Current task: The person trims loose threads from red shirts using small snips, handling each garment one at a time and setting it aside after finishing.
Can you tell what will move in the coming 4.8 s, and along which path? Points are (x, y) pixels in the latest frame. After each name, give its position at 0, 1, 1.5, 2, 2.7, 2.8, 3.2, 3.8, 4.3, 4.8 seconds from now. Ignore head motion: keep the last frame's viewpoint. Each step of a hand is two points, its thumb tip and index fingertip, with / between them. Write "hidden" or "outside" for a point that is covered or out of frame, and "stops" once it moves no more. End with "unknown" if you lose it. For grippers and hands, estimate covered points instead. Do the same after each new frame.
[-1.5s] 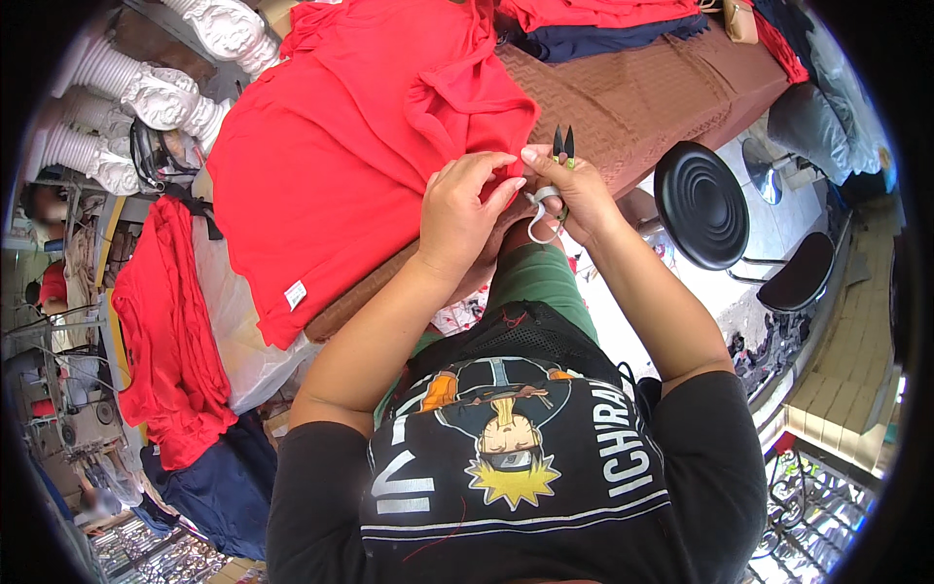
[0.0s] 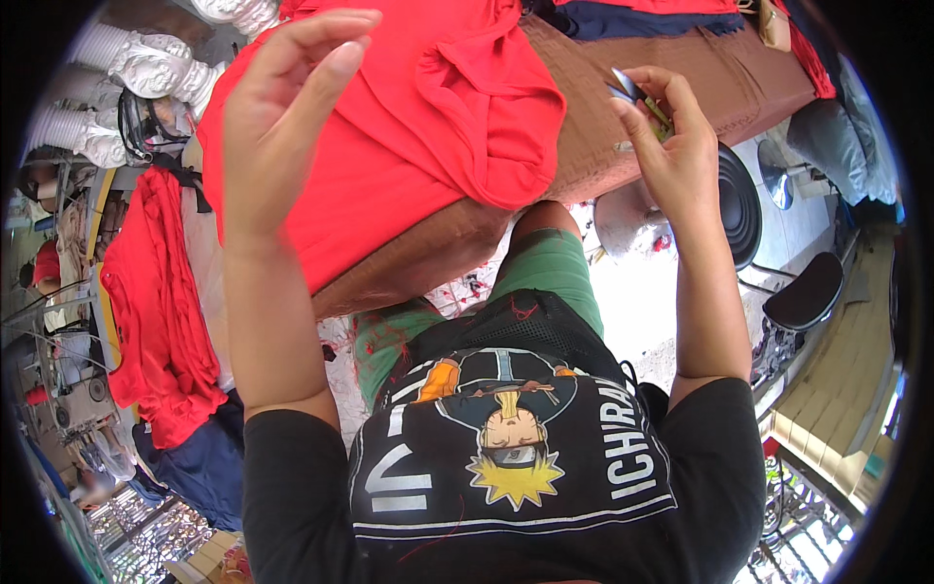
small thread snips: (644, 102) (713, 197) (531, 108) (619, 63) (652, 15) (741, 17) (699, 76) (670, 114) (658, 130) (428, 192)
red shirt: (387, 131) (387, 131) (356, 99) (352, 74) (182, 261) (178, 263) (189, 150) (153, 78) (392, 160) (352, 173)
left hand: (346, 48)/(367, 34) (446, 201)/(464, 157) (444, 85)/(425, 63) (528, 36)/(522, 35) (472, 42)/(485, 22) (476, 115)/(451, 82) (165, 87)/(146, 78) unknown
right hand: (615, 101)/(630, 77) (692, 216)/(697, 192) (487, 104)/(482, 119) (566, 49)/(561, 40) outside/(554, 20) unknown

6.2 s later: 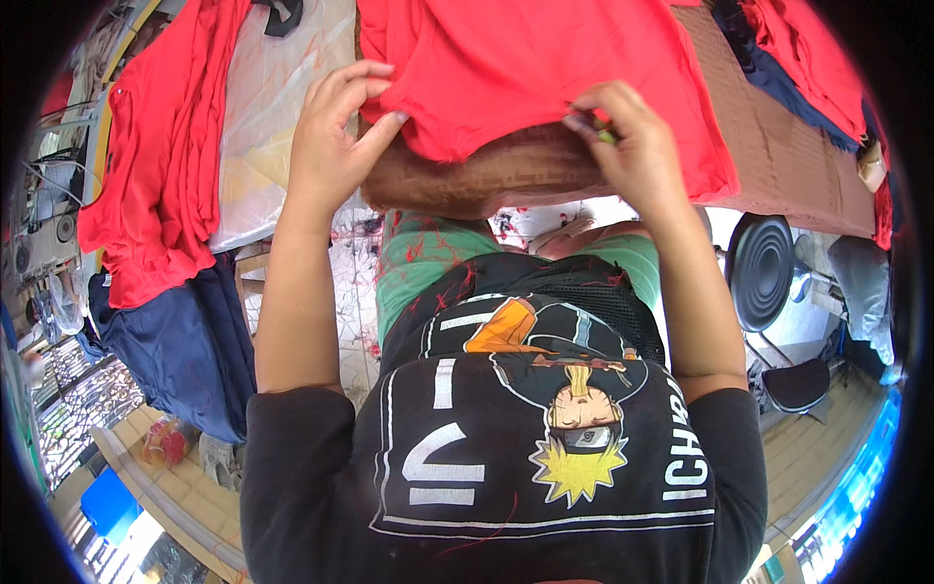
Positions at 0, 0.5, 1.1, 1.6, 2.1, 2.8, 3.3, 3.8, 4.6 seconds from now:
small thread snips: (594, 128) (659, 114) (574, 127) (591, 111) (621, 94) (601, 102) (584, 99) (588, 127) (607, 139)
red shirt: (533, 61) (534, 45) (548, 53) stops
left hand: (400, 115)/(386, 81) (451, 93)/(441, 70) (533, 122)/(544, 76) (545, 127)/(551, 104) (545, 102)/(527, 99) (532, 83)/(539, 91) (549, 113)/(545, 114) (544, 102)/(545, 110) (545, 100)/(547, 100)
right hand: (588, 126)/(580, 104) (655, 114)/(647, 92) (554, 129)/(561, 100) (565, 112)/(565, 122) (585, 98)/(582, 94) (569, 100)/(569, 89) (558, 102)/(564, 83) (582, 139)/(584, 118) (574, 151)/(585, 137)

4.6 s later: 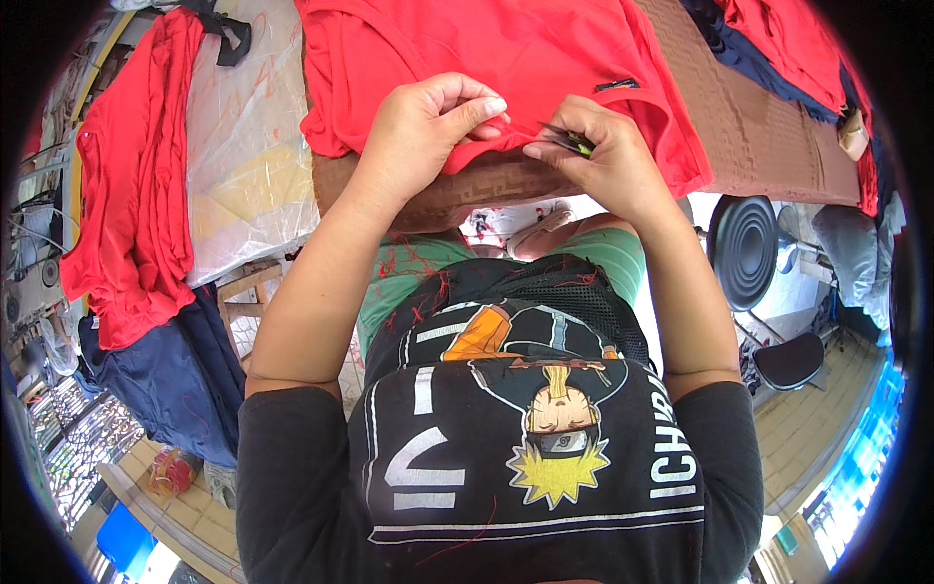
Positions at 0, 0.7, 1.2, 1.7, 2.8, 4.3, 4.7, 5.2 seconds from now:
small thread snips: (569, 140) (559, 130) (567, 132) (558, 143) (551, 130) (577, 143) (559, 144) (604, 112)
left hand: (498, 107)/(502, 106) (518, 144)/(515, 130) (510, 130)/(506, 131) (512, 129)/(509, 133) (494, 98)/(495, 105) (512, 120)/(503, 120) (498, 99)/(493, 92) (337, 239)/(349, 213)
right hand: (535, 156)/(546, 140) (524, 135)/(528, 128) (546, 143)/(545, 124) (544, 154)/(541, 140) (536, 141)/(531, 122) (550, 155)/(549, 134) (541, 156)/(541, 140) (576, 124)/(576, 101)

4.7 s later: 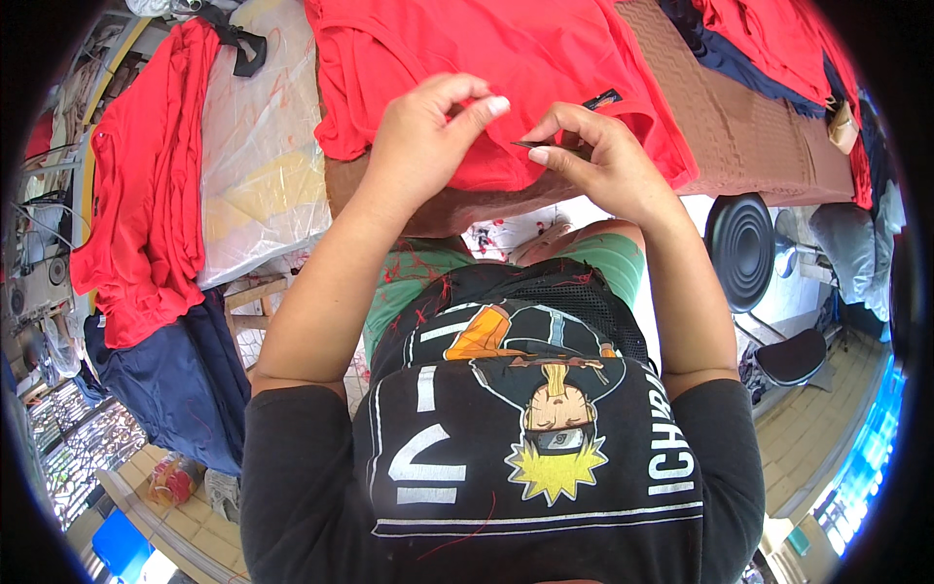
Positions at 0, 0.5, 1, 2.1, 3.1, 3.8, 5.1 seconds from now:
small thread snips: (552, 146) (591, 114) (552, 171) (565, 146) (562, 147) (540, 146) (644, 97)
red shirt: (499, 58) (485, 69) (498, 64) (500, 57) (502, 61) (499, 62) (485, 1)
left hand: (495, 106)/(491, 101) (348, 234)/(360, 211) (492, 177)/(487, 157) (515, 150)/(509, 131) (511, 130)/(509, 129) (513, 123)/(509, 127) (457, 124)/(461, 96)
right hand: (536, 158)/(535, 143) (566, 127)/(566, 107) (522, 180)/(523, 163) (529, 154)/(521, 149) (524, 158)/(528, 153) (549, 157)/(558, 145) (601, 83)/(598, 63)

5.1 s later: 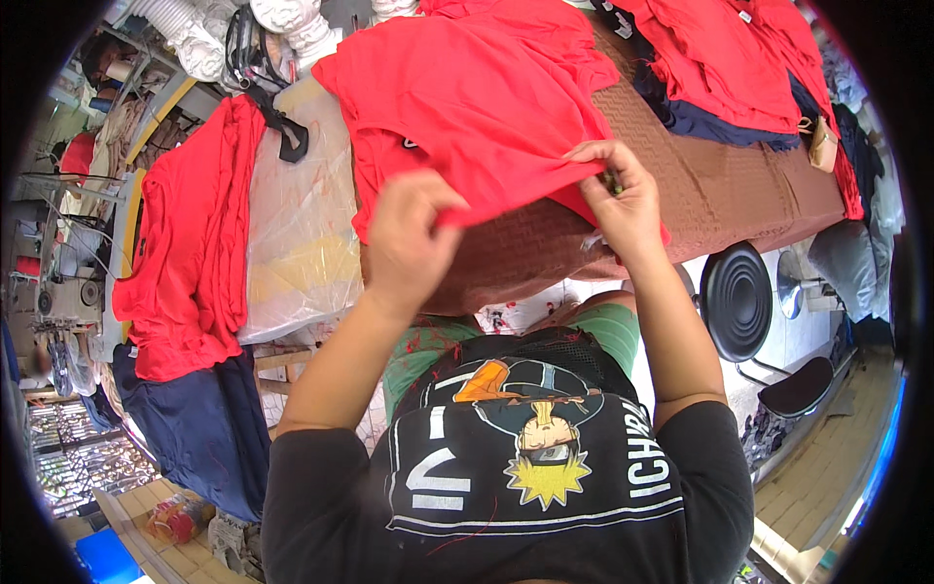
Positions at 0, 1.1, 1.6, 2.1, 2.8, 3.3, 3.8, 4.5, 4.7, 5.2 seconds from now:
small thread snips: (611, 181) (558, 228) (561, 224) (552, 232) (568, 202) (556, 229) (541, 234) (569, 227) (575, 237) (622, 167)
red shirt: (482, 117) (492, 148) (487, 146) (485, 150) (485, 157) (526, 144) (508, 143) (472, 131) (466, 121) (485, 128)
left hand: (464, 220)/(466, 199) (509, 245)/(505, 203) (512, 236)/(506, 215) (499, 223)/(504, 220) (462, 276)/(455, 254) (521, 560)/outside (507, 569)/outside (493, 233)/(498, 190) (458, 199)/(482, 165) (512, 221)/(526, 216)
right hand: (576, 174)/(572, 158) (518, 230)/(520, 215) (522, 226)/(524, 211) (545, 245)/(544, 229) (565, 219)/(562, 200) (547, 245)/(554, 219) (548, 243)/(533, 212) (552, 235)/(555, 211) (564, 243)/(561, 222) (589, 162)/(596, 159)

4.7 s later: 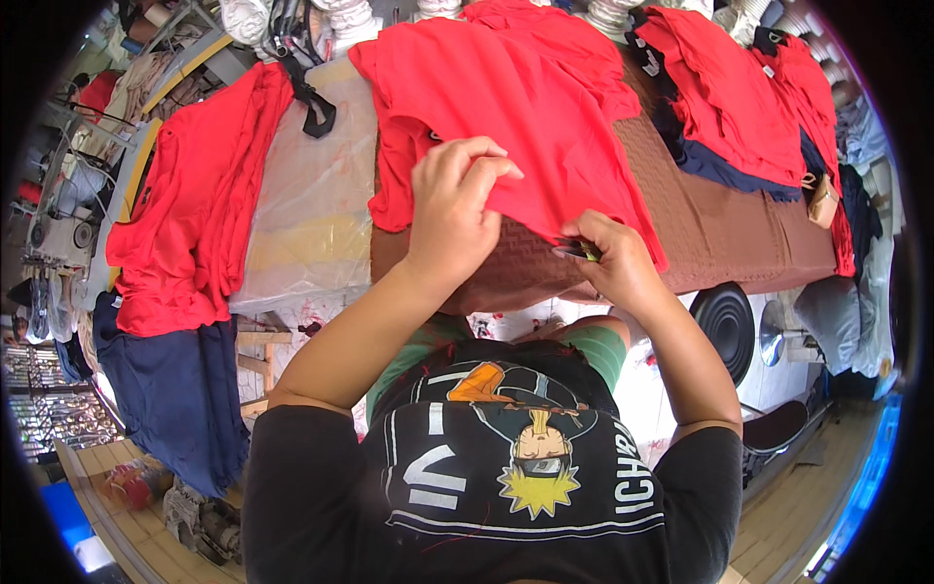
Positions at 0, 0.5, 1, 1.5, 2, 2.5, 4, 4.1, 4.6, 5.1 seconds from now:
small thread snips: (581, 250) (631, 192) (596, 239) (590, 248) (765, 237) (565, 121) (601, 263) (602, 262) (589, 262) (584, 260)
red shirt: (504, 124) (518, 134) (530, 142) (532, 141) (579, 110) (579, 77) (569, 185) (568, 188) (562, 195) (559, 199)
left hand: (478, 197)/(508, 168) (525, 226)/(538, 224) (531, 244)/(537, 237) (514, 223)/(528, 203) outside/(713, 486) (572, 446)/(682, 352) (558, 262)/(565, 243) (557, 261)/(561, 247) (555, 247)/(549, 246) (558, 264)/(557, 252)
right hand: (569, 254)/(570, 234) (602, 183)/(607, 182) (563, 238)/(567, 214) (568, 239)/(571, 215) (750, 217)/(762, 202) (548, 119)/(553, 108) (573, 254)/(577, 248) (574, 254)/(577, 247) (567, 262)/(572, 250) (563, 262)/(570, 254)

